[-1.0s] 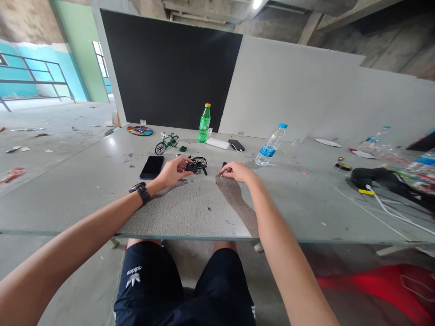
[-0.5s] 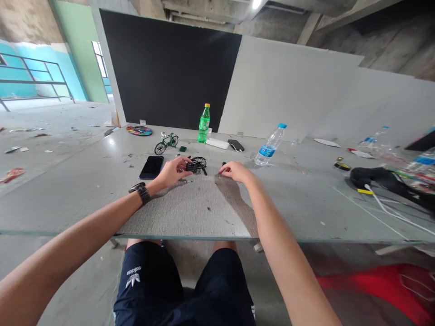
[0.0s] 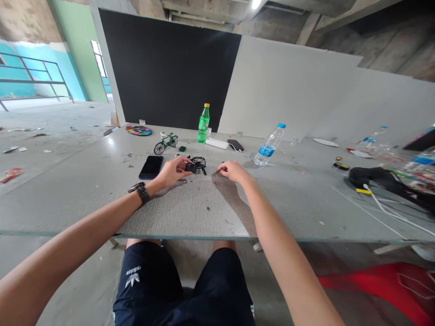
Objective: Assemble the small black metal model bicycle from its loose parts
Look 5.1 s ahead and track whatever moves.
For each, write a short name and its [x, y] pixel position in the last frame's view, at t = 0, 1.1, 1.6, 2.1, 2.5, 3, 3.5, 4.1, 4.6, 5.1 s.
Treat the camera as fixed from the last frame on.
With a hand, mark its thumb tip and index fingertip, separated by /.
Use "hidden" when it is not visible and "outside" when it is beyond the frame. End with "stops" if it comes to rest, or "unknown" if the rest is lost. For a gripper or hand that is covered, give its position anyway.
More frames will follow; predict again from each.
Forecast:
right hand: [221, 172]/[216, 173] [200, 168]/[193, 168] [198, 169]/[192, 170] [197, 169]/[192, 169] [197, 168]/[192, 169] [197, 168]/[193, 169] [197, 167]/[193, 168] [197, 167]/[195, 165] [198, 162]/[196, 163] [200, 162]/[198, 163]

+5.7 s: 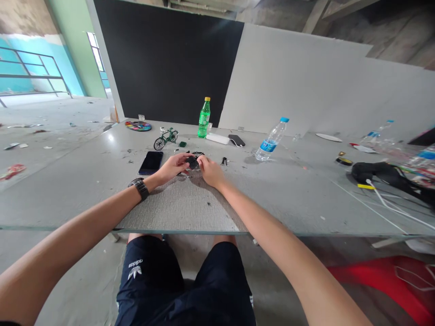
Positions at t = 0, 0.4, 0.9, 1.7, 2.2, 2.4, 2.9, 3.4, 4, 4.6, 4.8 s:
right hand: [198, 163]/[197, 165] [203, 155]/[200, 159] [233, 205]/[236, 202] [213, 154]/[217, 155] [196, 159]/[200, 152] [191, 164]/[197, 153] [190, 164]/[196, 155] [192, 166]/[191, 164] [191, 168]/[192, 162] [192, 166]/[195, 167] [191, 169]/[194, 168]

